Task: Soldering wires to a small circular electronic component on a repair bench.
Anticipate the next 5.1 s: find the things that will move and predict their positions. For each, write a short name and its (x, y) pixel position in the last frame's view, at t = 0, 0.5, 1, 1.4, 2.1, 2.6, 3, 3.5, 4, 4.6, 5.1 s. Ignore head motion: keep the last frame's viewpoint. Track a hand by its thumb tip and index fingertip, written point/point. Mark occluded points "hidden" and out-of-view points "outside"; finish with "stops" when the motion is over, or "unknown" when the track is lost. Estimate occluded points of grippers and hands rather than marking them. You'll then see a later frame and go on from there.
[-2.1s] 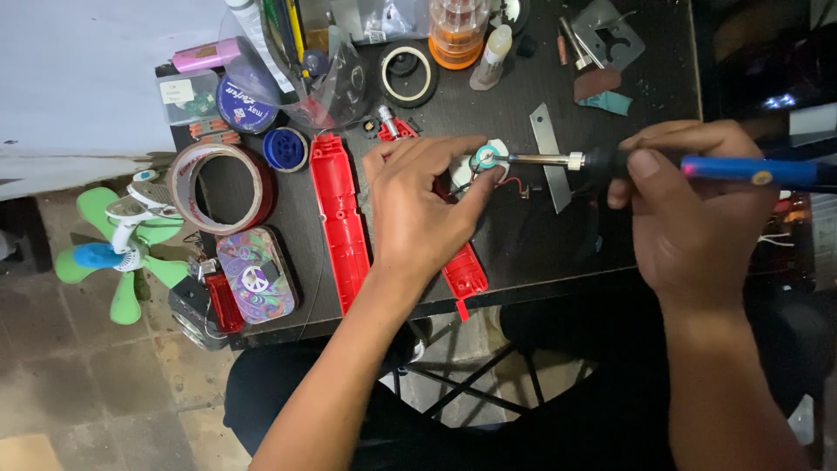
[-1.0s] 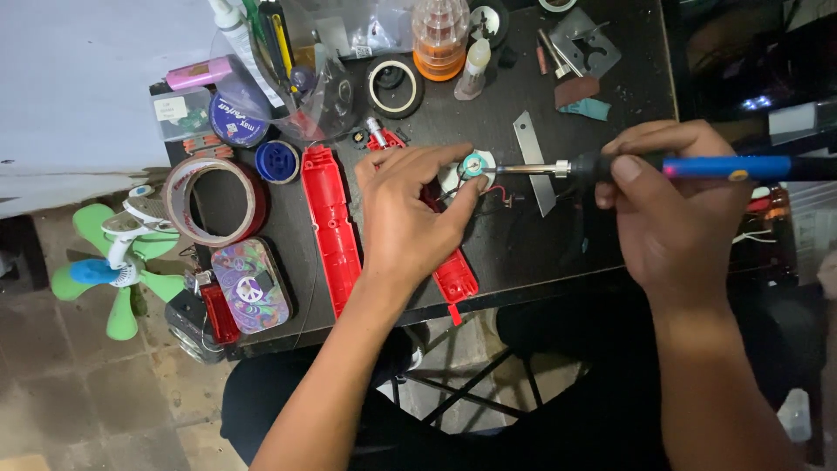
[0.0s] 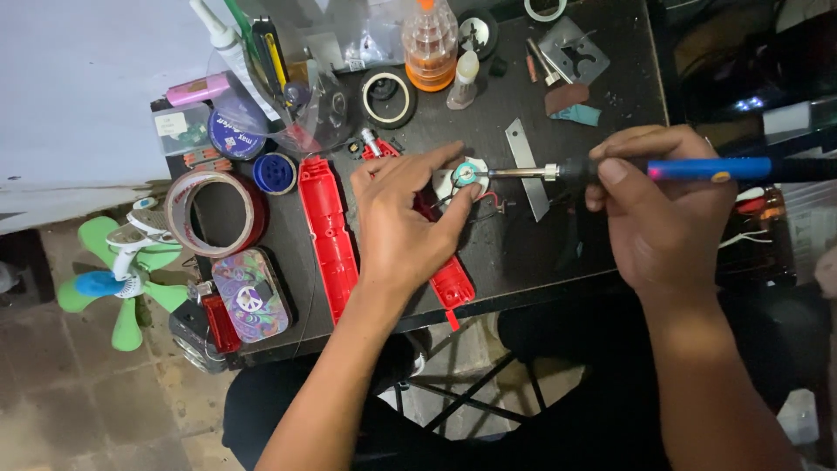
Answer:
blue and black soldering iron: (641, 170) (637, 169) (656, 160) (667, 157) (665, 159) (665, 161) (667, 160) (679, 162) stops
left hand: (477, 185)/(463, 152) (476, 185)/(463, 149) (477, 187)/(463, 149) (478, 200)/(474, 154) (404, 157)/(417, 140) (434, 159)/(427, 155) (405, 168)/(413, 183) (304, 170)/(308, 162) (322, 166)/(312, 166) (315, 157)/(304, 164) (312, 160)/(307, 165)
right hand: (609, 164)/(614, 163) (605, 162)/(611, 163) (621, 150)/(630, 148) (635, 147)/(639, 145) (634, 151)/(639, 147) (636, 154)/(641, 149) (635, 154)/(641, 152) (649, 150)/(653, 146) (654, 148)/(664, 142) (652, 153)/(659, 138) (652, 153)/(657, 139)

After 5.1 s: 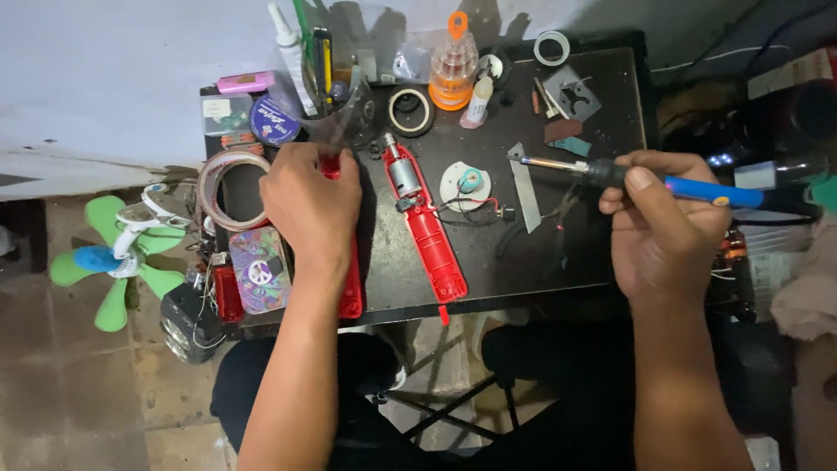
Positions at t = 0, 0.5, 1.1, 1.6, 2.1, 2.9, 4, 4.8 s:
blue and black soldering iron: (655, 183) (662, 186) (671, 191) (664, 188) (657, 185) (629, 177) (612, 179) (610, 181)
short piece of solder wire: hidden hidden hidden hidden (425, 168) (460, 175) stops
left hand: (341, 154)/(335, 158) (354, 161)/(366, 158) (345, 159)/(354, 174) (338, 159)/(340, 154) (401, 176)/(414, 164) (450, 175)/(451, 154) (450, 177)/(446, 151) (449, 176)/(444, 150)
right hand: (631, 174)/(636, 164) (639, 178)/(639, 173) (646, 180)/(651, 174) (639, 178)/(643, 172) (632, 178)/(634, 165) (602, 176)/(609, 165) (591, 185)/(594, 169) (585, 185)/(589, 171)

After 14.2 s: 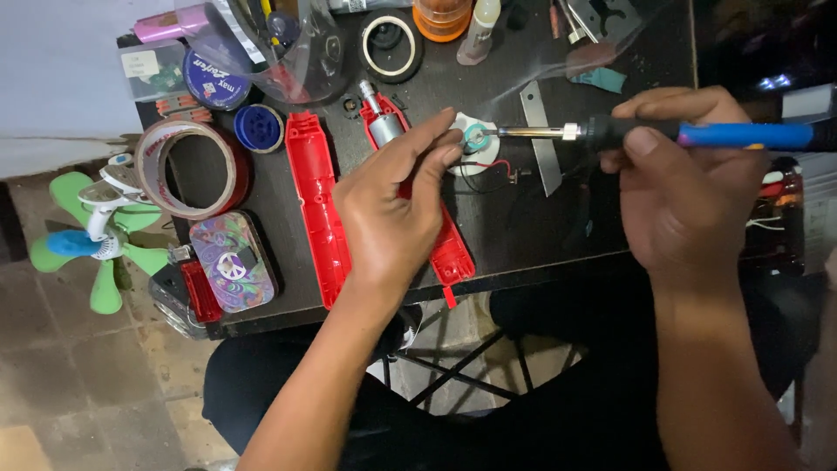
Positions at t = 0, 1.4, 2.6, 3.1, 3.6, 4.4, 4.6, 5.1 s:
left hand: (451, 146)/(448, 118) (451, 140)/(421, 98) (449, 138)/(419, 98) (449, 139)/(419, 98) (448, 136)/(419, 96) (454, 139)/(421, 99) stops

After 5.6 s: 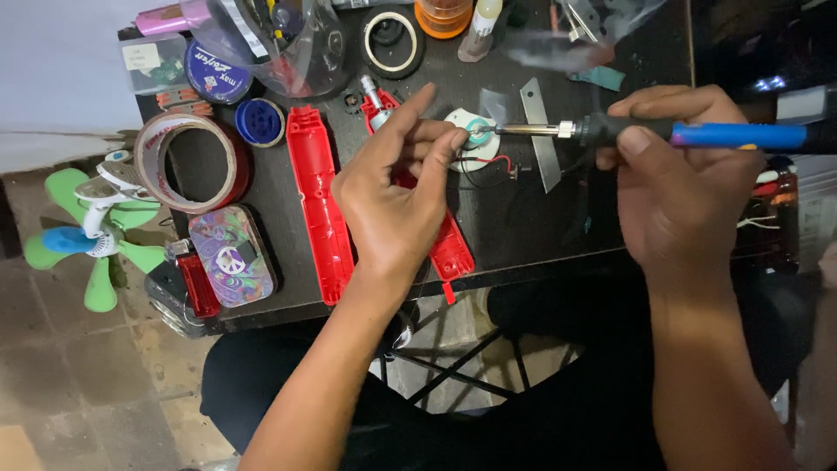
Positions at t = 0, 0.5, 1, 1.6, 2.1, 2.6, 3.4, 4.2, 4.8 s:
blue and black soldering iron: (663, 132) (663, 132) (664, 133) (662, 134) (661, 135) (667, 137) (662, 137) (669, 137) (698, 117)
left hand: (457, 132)/(425, 92) (457, 130)/(425, 90) (455, 133)/(427, 91) (458, 132)/(427, 91) (458, 132)/(427, 91) (461, 134)/(429, 92) (460, 134)/(429, 92) (448, 126)/(412, 85) (380, 116)/(374, 91)
right hand: (626, 130)/(637, 125) (622, 132)/(636, 125) (625, 132)/(639, 126) (623, 132)/(637, 126) (620, 135)/(638, 124) (626, 136)/(645, 126) (621, 134)/(639, 124) (628, 138)/(649, 127) (654, 121)/(680, 94)

